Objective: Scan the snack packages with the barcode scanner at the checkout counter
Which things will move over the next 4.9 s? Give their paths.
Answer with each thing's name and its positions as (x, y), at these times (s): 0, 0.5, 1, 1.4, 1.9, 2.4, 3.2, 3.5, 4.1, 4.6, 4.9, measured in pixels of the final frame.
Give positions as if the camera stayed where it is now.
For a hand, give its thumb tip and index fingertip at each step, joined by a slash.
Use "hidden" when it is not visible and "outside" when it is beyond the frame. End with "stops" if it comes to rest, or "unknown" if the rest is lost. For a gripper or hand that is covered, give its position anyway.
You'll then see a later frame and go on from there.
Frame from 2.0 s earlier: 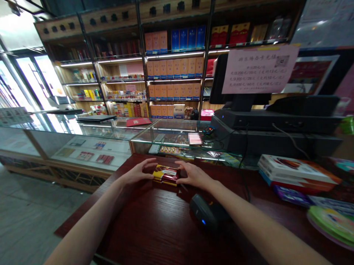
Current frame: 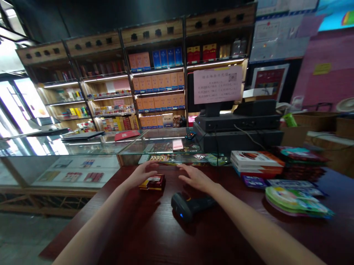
white and orange Dove chocolate box: (256, 158) (256, 158) (256, 158) (256, 158) (257, 158) (254, 159) (230, 160) (211, 161) (191, 163) stops
left hand: (158, 173)/(159, 162) (188, 171)/(188, 161) (221, 173)/(223, 164) (237, 175)/(237, 159) (255, 177)/(246, 154) (249, 173)/(239, 154) (220, 171)/(219, 157) unknown
right hand: (180, 177)/(177, 167) (208, 175)/(203, 164) (240, 169)/(234, 159) (263, 163)/(258, 155) (279, 165)/(277, 155) (277, 165)/(276, 157) (248, 167)/(248, 158) (227, 168)/(228, 159) (206, 171)/(205, 162) (205, 174)/(200, 166) (206, 175)/(203, 166)

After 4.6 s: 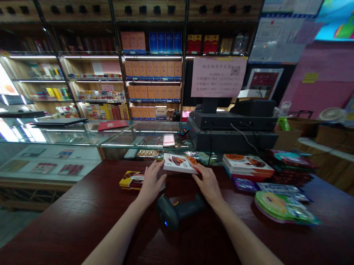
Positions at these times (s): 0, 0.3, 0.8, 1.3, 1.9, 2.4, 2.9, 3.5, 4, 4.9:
white and orange Dove chocolate box: (180, 163) (183, 164) (179, 169) (175, 172) (166, 166) stops
black handheld barcode scanner: (177, 211) (177, 211) (177, 211) (177, 211) (177, 211) (176, 212) (173, 211) (190, 192) (191, 193) (178, 213)
left hand: (163, 175)/(165, 161) (164, 174)/(170, 162) (162, 171)/(163, 159) (164, 174)/(161, 159) (157, 169)/(157, 164) (157, 170)/(159, 167) (159, 173)/(163, 169) (159, 174)/(162, 171) (159, 174)/(162, 172) (157, 173)/(160, 169)
right hand: (195, 175)/(192, 165) (197, 175)/(194, 166) (194, 176)/(192, 169) (191, 179)/(189, 173) (193, 178)/(190, 167) (189, 228)/(177, 199) (184, 225)/(173, 204) (200, 207)/(192, 191) (202, 209)/(193, 193) (191, 228)/(181, 207)

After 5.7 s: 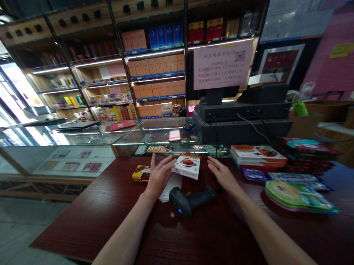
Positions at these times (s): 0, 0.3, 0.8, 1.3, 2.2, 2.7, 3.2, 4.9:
white and orange Dove chocolate box: (187, 166) (191, 167) (189, 164) (186, 163) (183, 160) (170, 150) (154, 150) (153, 160)
left hand: (171, 169)/(175, 167) (174, 171)/(178, 169) (170, 166)/(172, 162) (166, 165)/(168, 159) unknown
right hand: (208, 164)/(206, 157) (208, 164)/(205, 157) (206, 165)/(204, 158) (204, 167)/(203, 159) (203, 165)/(200, 156) (184, 161)/(181, 152) (163, 163)/(163, 157) unknown

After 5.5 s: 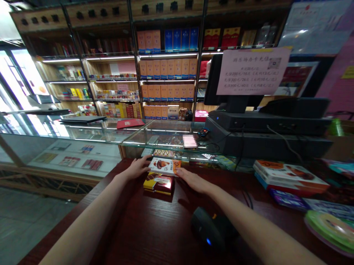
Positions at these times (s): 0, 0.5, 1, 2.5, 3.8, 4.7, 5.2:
white and orange Dove chocolate box: (290, 173) (290, 173) (290, 173) (290, 173) (284, 171) (282, 171) (257, 163)
left hand: (149, 169)/(153, 156) (150, 169)/(152, 155) (155, 164)/(159, 154) (254, 186)/(262, 174) (273, 193)/(272, 176) (269, 185)/(260, 156) (234, 175)/(240, 157)
right hand: (177, 170)/(173, 170) (177, 170)/(174, 169) (187, 178)/(185, 170) (300, 188)/(293, 174) (300, 183)/(295, 174) (303, 183)/(298, 173) (276, 180)/(270, 167)

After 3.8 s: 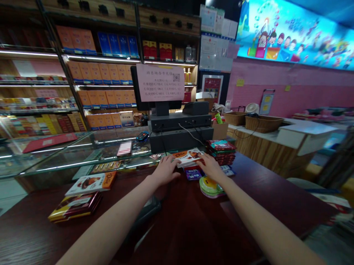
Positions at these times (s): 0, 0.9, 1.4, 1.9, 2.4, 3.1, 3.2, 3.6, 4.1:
white and orange Dove chocolate box: (188, 156) (188, 156) (167, 155) (136, 166) (125, 174) (126, 178) (127, 178) (124, 182) (112, 181)
left hand: (179, 175)/(180, 162) (179, 169)/(174, 149) (152, 171)/(154, 154) (117, 183)/(122, 166) (106, 194)/(107, 176) (110, 192)/(107, 176) (109, 192)/(106, 176) (101, 189)/(105, 181) (101, 188)/(102, 181)
right hand: (198, 161)/(197, 155) (198, 161)/(198, 154) (178, 165)/(178, 156) (149, 176)/(149, 166) (141, 185)/(139, 172) (147, 180)/(143, 172) (147, 180)/(143, 173) (145, 182)/(143, 175) (140, 189)/(137, 179)

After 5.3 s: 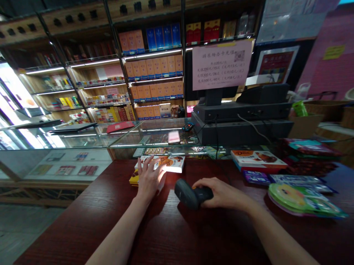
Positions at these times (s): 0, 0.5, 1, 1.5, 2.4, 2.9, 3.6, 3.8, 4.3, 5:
white and orange Dove chocolate box: (169, 163) (170, 163) (170, 162) (170, 162) (172, 164) (186, 170) (189, 169) (188, 167) (187, 162) (180, 157)
black handheld barcode scanner: (192, 194) (200, 189) (192, 203) (188, 207) (193, 208) stops
left hand: (162, 170)/(166, 165) (164, 171)/(167, 166) (163, 171)/(167, 166) (164, 171)/(166, 166) (165, 171)/(168, 167) (170, 174)/(173, 168) (168, 172)/(172, 166) (165, 170)/(168, 163) (171, 175)/(162, 157) (165, 171)/(157, 153)
right hand: (204, 206)/(193, 191) (211, 201)/(201, 187) (206, 216)/(194, 200) (201, 221)/(190, 203) (202, 176)/(198, 172) (207, 170)/(204, 163) (210, 165)/(206, 163) (209, 165)/(204, 162) (208, 165)/(204, 160) (202, 162)/(199, 156)

